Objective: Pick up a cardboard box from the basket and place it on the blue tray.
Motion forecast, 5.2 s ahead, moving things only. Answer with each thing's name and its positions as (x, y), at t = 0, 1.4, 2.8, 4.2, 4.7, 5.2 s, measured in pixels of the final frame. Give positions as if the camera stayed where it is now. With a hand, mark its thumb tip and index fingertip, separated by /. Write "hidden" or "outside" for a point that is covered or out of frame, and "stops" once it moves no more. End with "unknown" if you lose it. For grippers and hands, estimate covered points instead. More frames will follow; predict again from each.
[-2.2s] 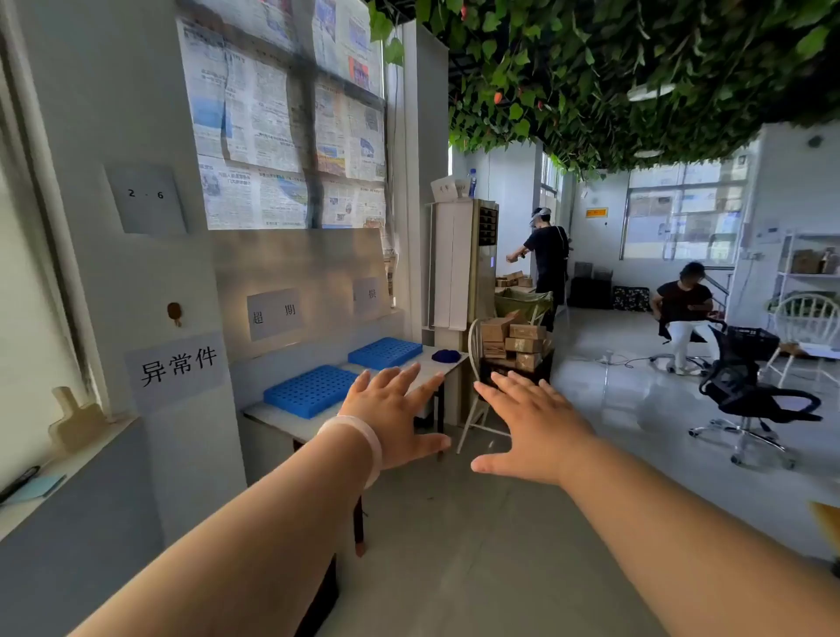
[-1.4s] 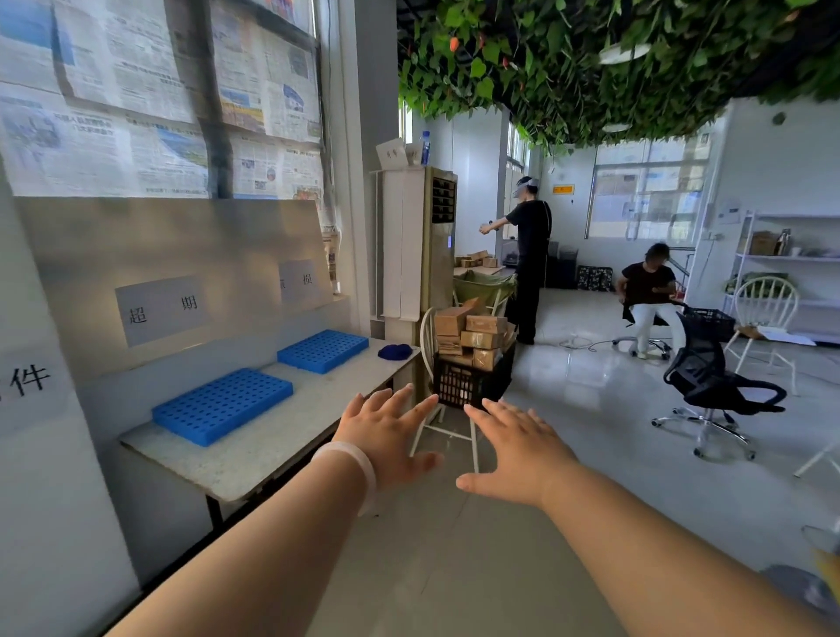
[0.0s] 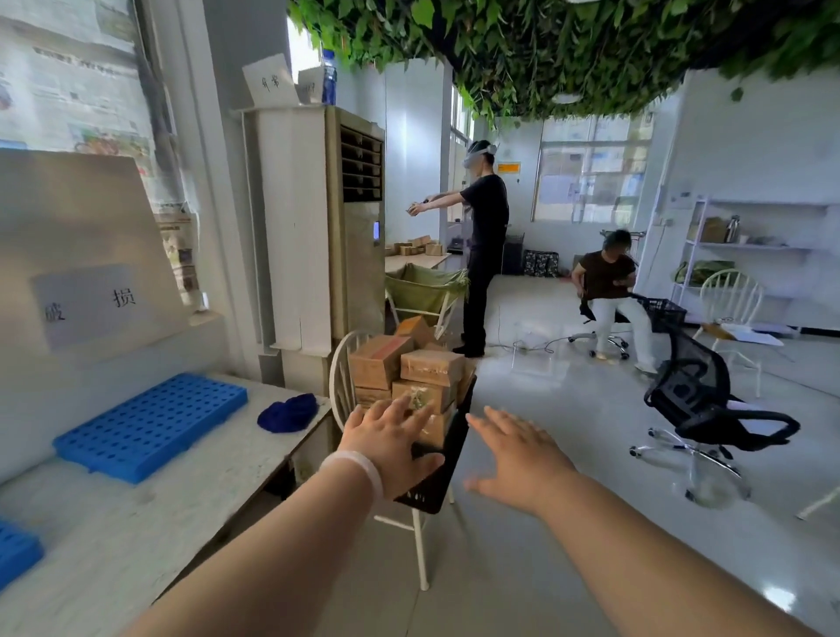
small flat brown cardboard box: (432, 365) (432, 365) (435, 338) (411, 290) (389, 311) (326, 329)
left hand: (443, 449)/(435, 393) (437, 353)/(429, 337) (441, 335)/(419, 331) (432, 295)/(386, 294) (389, 316)/(360, 310) (335, 334)/(303, 315)
right hand: (461, 475)/(468, 405) (446, 352)/(450, 338) (444, 329)/(441, 332) (425, 292)/(411, 289) (400, 311)/(389, 294) (329, 338)/(319, 313)

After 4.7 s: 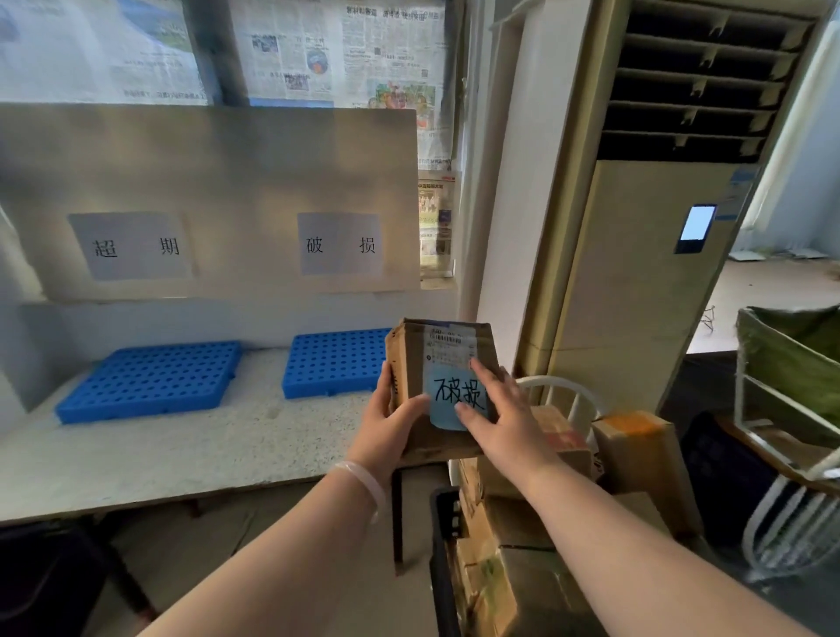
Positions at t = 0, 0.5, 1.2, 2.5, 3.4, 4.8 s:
small flat brown cardboard box: (442, 387) (321, 362) (268, 340) (308, 341) stops
left hand: (430, 396)/(397, 357) (313, 375)/(292, 325) (259, 345)/(253, 314) (304, 339)/(293, 327) (305, 333)/(295, 314) (414, 433)/(439, 382)
right hand: (457, 400)/(469, 354) (321, 375)/(339, 331) (262, 344)/(278, 317) (304, 339)/(313, 324) (308, 333)/(320, 313) (399, 438)/(448, 405)

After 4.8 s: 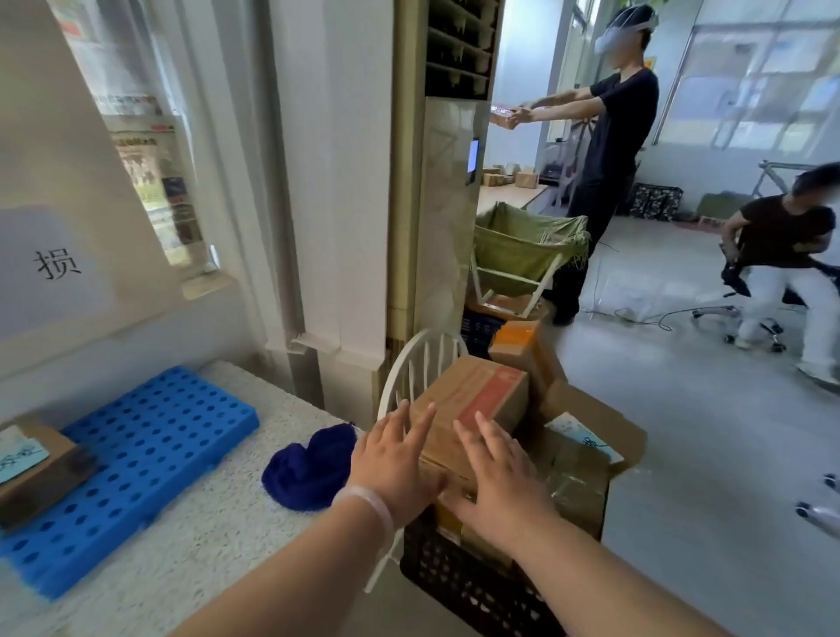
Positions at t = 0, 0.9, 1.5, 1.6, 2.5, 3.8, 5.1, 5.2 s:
cardboard box with red tape: (470, 410) (477, 394) (464, 354) (470, 344) (562, 340) (437, 349) outside outside
left hand: (451, 468)/(434, 395) (476, 397)/(463, 368) (465, 360)/(447, 328) (472, 350)/(449, 315) (552, 359)/(515, 305) (438, 379)/(399, 324) outside outside
right hand: (439, 486)/(459, 412) (486, 402)/(518, 395) (489, 349)/(512, 339) (504, 335)/(522, 323) (585, 342)/(586, 333) (450, 368)/(456, 319) outside outside

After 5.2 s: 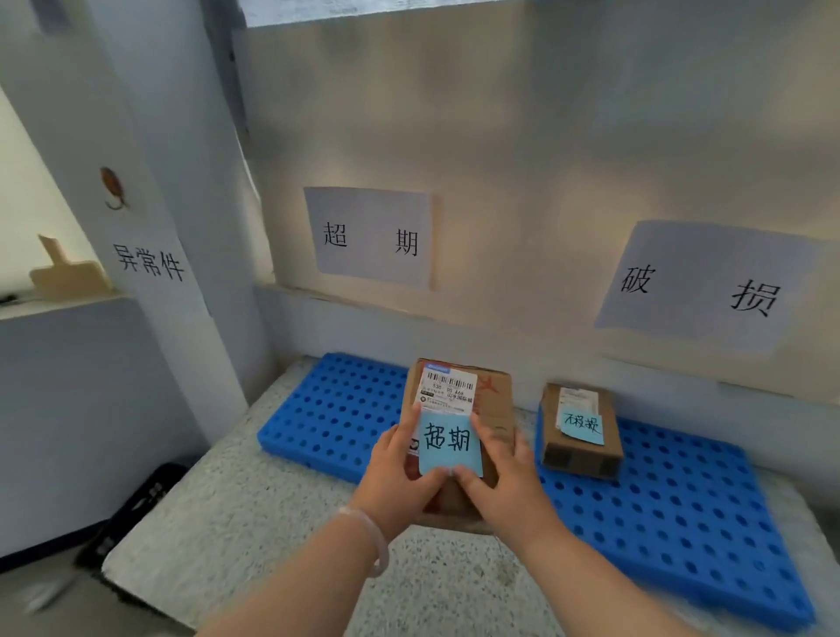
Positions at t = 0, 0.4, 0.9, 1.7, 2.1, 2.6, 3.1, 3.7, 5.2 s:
cardboard box with red tape: (455, 441) (418, 428) (400, 424) (424, 382) (422, 385) (422, 385) hidden hidden hidden
left hand: (447, 462)/(413, 397) (405, 441)/(386, 388) (384, 429)/(378, 387) (414, 389)/(406, 353) (414, 395)/(410, 355) (495, 531)/(513, 449) unknown
right hand: (451, 464)/(468, 413) (411, 445)/(432, 402) (389, 431)/(412, 401) (417, 390)/(434, 364) (410, 411)/(443, 375) (465, 538)/(527, 482) unknown

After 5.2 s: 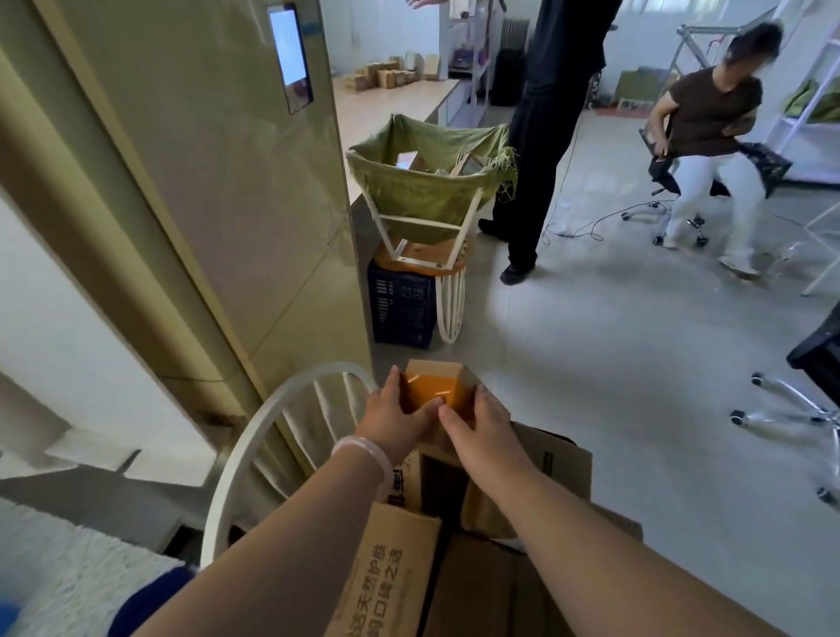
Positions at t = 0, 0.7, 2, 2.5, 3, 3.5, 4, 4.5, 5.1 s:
long cardboard box with orange tape: (437, 398) (435, 430) (430, 462) (441, 484) (442, 477) (434, 503) (440, 538) (397, 567) (326, 620)
left hand: (439, 397)/(395, 364) (408, 446)/(388, 420) (406, 526)/(346, 420) (423, 602)/(379, 427) (445, 573)/(379, 444) (401, 617)/(351, 456) outside/(362, 491) outside/(236, 605) outside
right hand: (431, 400)/(468, 377) (460, 441)/(488, 401) (451, 550)/(489, 484) (500, 545)/(571, 479) (435, 610)/(473, 505) (440, 527)/(529, 437) (444, 597)/(491, 451) (457, 597)/(492, 478) (443, 608)/(441, 606)

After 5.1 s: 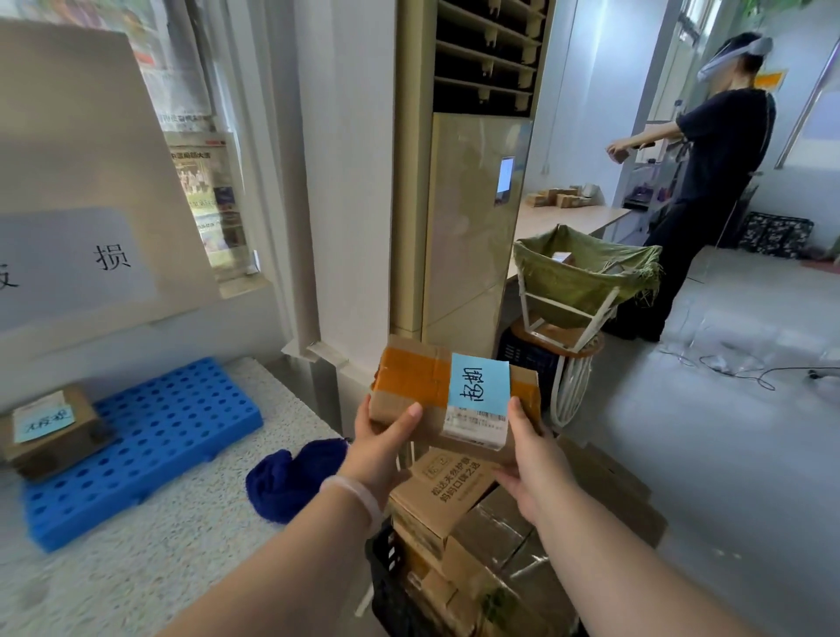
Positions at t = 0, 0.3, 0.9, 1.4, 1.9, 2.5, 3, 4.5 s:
long cardboard box with orange tape: (454, 398) (416, 416) (277, 449) outside outside outside outside outside
left hand: (425, 409)/(381, 392) (387, 397)/(342, 385) (305, 460)/(238, 395) outside outside outside outside outside
right hand: (509, 402)/(506, 419) (470, 408)/(496, 402) (308, 450)/(337, 395) outside outside outside outside outside

